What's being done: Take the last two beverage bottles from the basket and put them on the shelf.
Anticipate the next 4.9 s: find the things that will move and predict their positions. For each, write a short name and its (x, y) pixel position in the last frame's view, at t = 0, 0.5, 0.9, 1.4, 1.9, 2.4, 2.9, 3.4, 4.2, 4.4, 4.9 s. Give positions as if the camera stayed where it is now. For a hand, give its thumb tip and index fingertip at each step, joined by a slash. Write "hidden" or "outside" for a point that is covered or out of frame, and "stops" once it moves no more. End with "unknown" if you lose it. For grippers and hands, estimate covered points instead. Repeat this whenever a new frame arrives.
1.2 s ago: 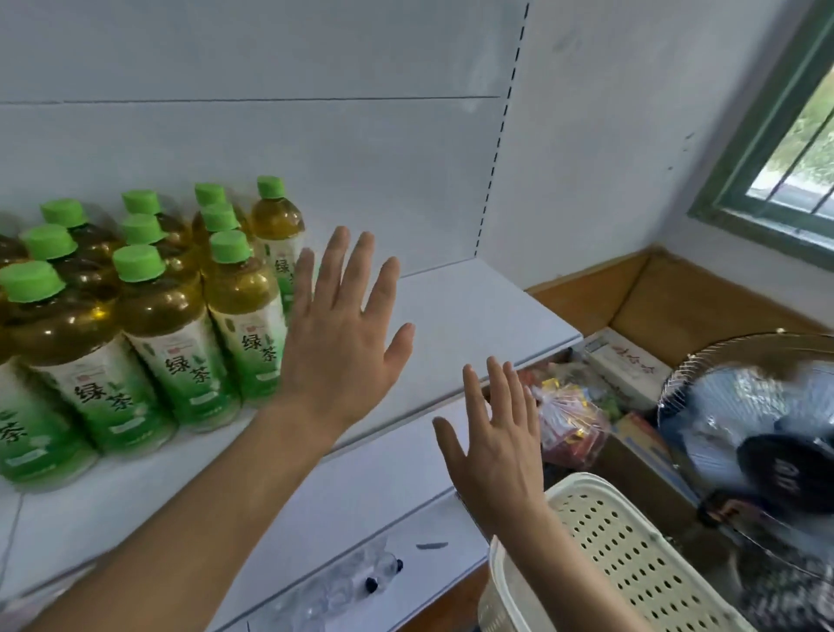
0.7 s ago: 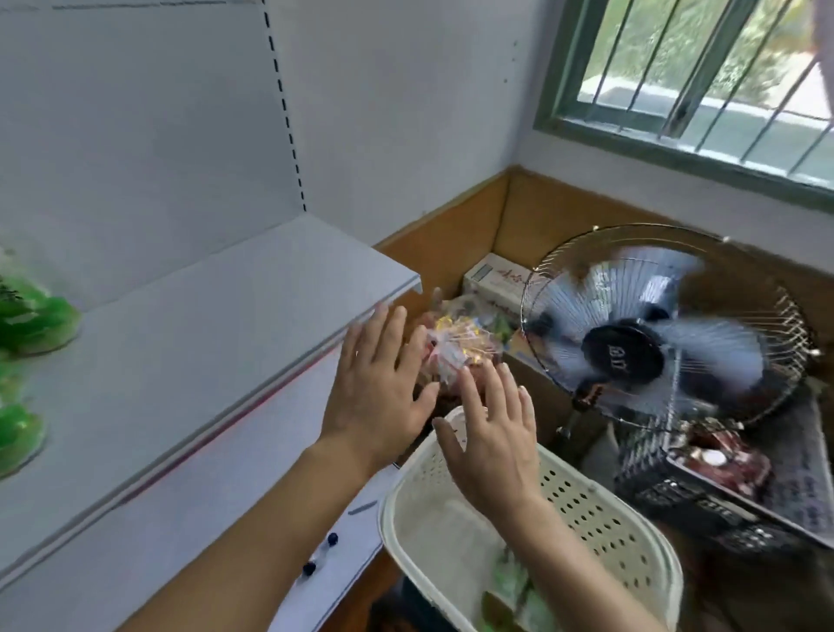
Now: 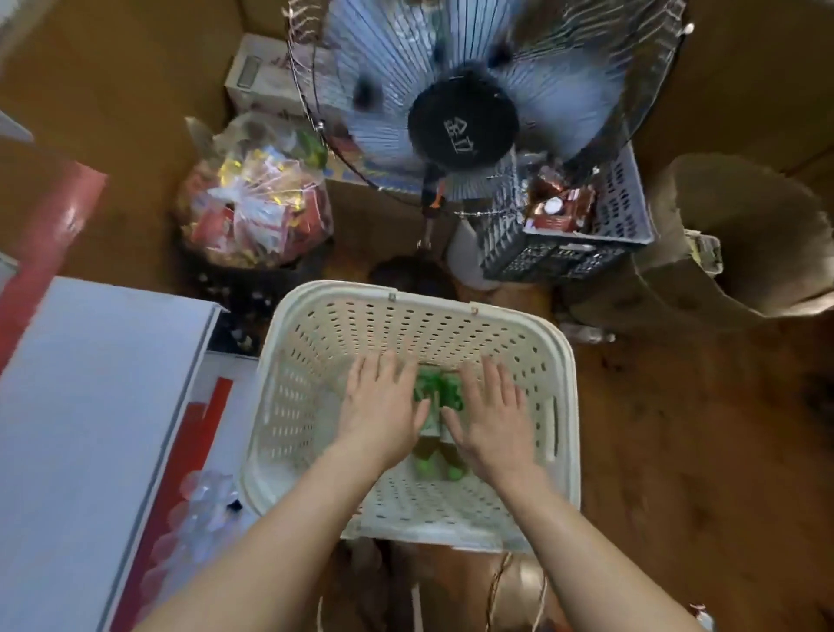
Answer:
green tea bottle with green cap: (427, 417) (427, 417) (425, 416) (399, 414) (382, 392) (391, 387) (389, 389) (351, 381) hidden hidden hidden
green tea bottle with green cap: (452, 414) (452, 414) (454, 418) (430, 414) (440, 393) (424, 372) (421, 378) (401, 363) hidden hidden hidden
left hand: (428, 397)/(410, 346) (424, 421)/(404, 385) (428, 427)/(407, 402) (408, 440)/(383, 401) (388, 407)/(361, 393) (408, 388)/(390, 371) (403, 374)/(392, 361) (364, 319)/(355, 316) unknown
right hand: (446, 401)/(470, 359) (443, 419)/(472, 388) (439, 428)/(467, 400) (415, 441)/(447, 387) (438, 412)/(456, 392) (419, 373)/(432, 360) (416, 364)/(424, 358) (389, 321)/(406, 324) unknown

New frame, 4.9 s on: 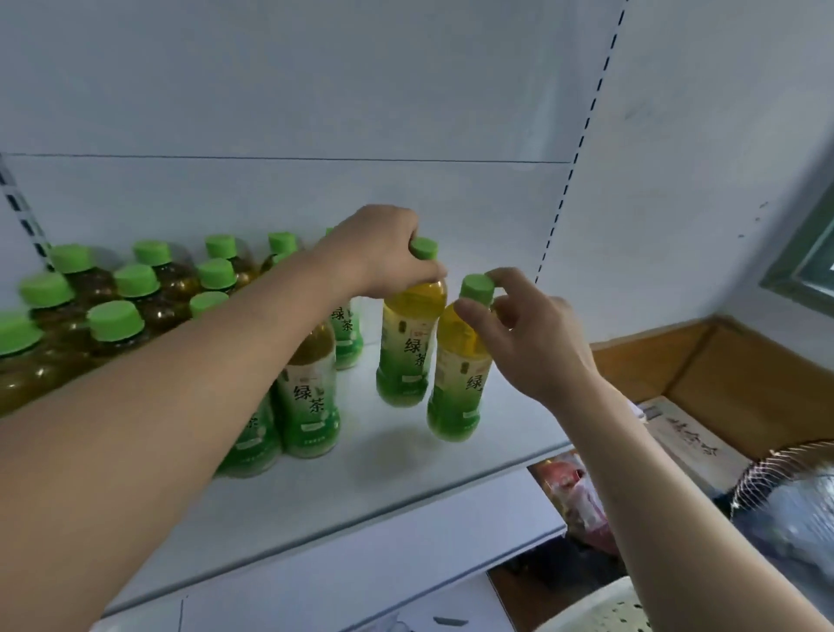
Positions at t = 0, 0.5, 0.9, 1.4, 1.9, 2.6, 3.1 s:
green tea bottle with green cap: (409, 330) (351, 330) (345, 331) (341, 311) stops
green tea bottle with green cap: (461, 364) (391, 362) (382, 358) (367, 362) stops
left hand: (448, 273)/(408, 262) (380, 277)/(344, 271) (371, 279)/(337, 272) (367, 275)/(338, 269) (362, 276)/(330, 269) (364, 272)/(339, 271) (371, 278)/(361, 259)
right hand: (463, 301)/(484, 289) (387, 304)/(402, 293) (369, 356)/(394, 290) (361, 412)/(384, 349) (360, 413)/(385, 348) (359, 428)/(385, 348) (351, 426)/(383, 350)

